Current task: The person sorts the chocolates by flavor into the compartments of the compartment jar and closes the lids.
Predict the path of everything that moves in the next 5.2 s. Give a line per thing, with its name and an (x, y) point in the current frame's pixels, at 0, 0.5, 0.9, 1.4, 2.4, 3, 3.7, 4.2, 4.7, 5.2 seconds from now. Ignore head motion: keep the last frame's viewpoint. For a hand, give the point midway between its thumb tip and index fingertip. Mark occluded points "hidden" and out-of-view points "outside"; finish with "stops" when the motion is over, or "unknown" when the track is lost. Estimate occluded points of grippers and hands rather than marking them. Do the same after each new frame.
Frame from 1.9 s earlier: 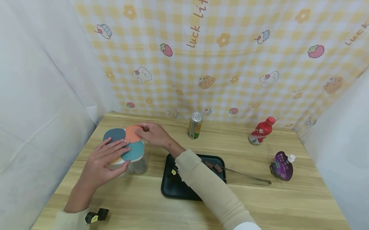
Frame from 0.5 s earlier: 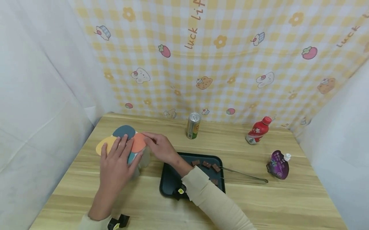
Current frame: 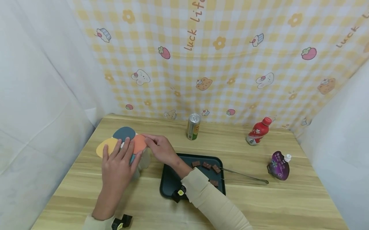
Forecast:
left hand: (134, 147) (134, 147) (134, 147) (135, 146) (128, 142) stops
right hand: (139, 137) (139, 137) (138, 138) (138, 138) (143, 137) (186, 146) (239, 173) (247, 180) (247, 181) (241, 186)

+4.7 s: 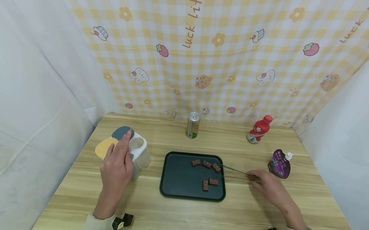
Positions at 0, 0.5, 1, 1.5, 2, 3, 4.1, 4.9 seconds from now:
metal tongs: (242, 175) (237, 180) (238, 185) (237, 187) (237, 187) (194, 163) (158, 150) (160, 153)
brown chocolate piece: (214, 182) (214, 182) (214, 182) (214, 182) (213, 181) (170, 153) (136, 143) hidden
right hand: (247, 180) (241, 185) (242, 189) (242, 190) (242, 189) (201, 163) (164, 152) (169, 154)

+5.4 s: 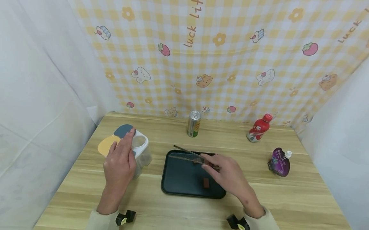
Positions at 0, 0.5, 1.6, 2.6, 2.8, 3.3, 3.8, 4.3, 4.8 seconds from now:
metal tongs: (193, 157) (225, 180) (228, 187) (219, 174) (204, 163) (175, 148) (162, 145) stops
brown chocolate piece: (206, 183) (206, 183) (206, 183) (195, 168) (182, 157) (156, 141) (139, 138) (138, 139) hidden
right hand: (200, 162) (228, 183) (232, 190) (223, 177) (210, 167) (182, 153) (166, 149) stops

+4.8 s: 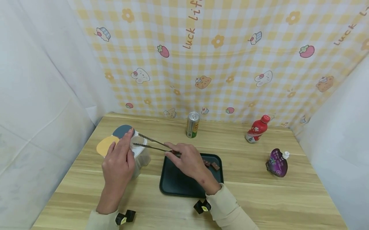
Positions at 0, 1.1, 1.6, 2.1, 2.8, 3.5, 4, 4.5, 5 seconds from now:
metal tongs: (159, 146) (201, 161) (211, 169) (210, 169) (210, 169) (202, 160) (178, 146) (161, 143) (156, 146)
brown chocolate piece: (195, 161) (195, 161) (195, 161) (195, 161) (195, 160) (186, 151) (160, 137) (141, 136) (137, 139)
right hand: (162, 150) (205, 166) (215, 174) (213, 173) (214, 173) (206, 166) (182, 152) (164, 149) (160, 151)

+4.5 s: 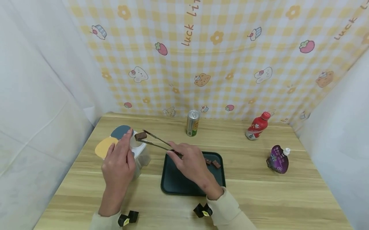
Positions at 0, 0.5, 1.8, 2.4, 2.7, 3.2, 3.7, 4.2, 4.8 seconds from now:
metal tongs: (161, 143) (157, 146) (169, 149) (210, 162) (223, 168) (223, 171) (223, 172) (223, 171) (215, 164)
brown chocolate piece: (208, 162) (208, 162) (208, 162) (208, 162) (208, 162) (208, 162) (206, 162) (205, 160) (196, 154)
right hand: (164, 149) (160, 151) (175, 155) (214, 168) (227, 173) (228, 176) (228, 177) (227, 176) (220, 169)

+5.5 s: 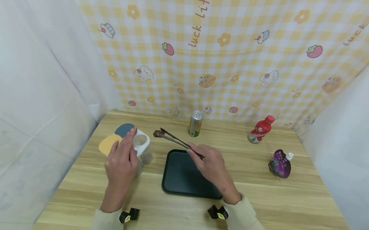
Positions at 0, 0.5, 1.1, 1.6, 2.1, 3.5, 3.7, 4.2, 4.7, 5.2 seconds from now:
metal tongs: (180, 143) (163, 143) (166, 144) (188, 152) (221, 170) (233, 178) (233, 177) (229, 175) (225, 170) (205, 156)
brown chocolate piece: (159, 134) (142, 137) hidden hidden hidden hidden hidden hidden hidden hidden
brown chocolate piece: (218, 166) (218, 166) (218, 166) (218, 166) (218, 166) (218, 165) (218, 165) (213, 163) (207, 160) (188, 147)
right hand: (185, 149) (168, 149) (171, 150) (192, 158) (224, 175) (238, 185) (238, 185) (234, 182) (230, 178) (211, 164)

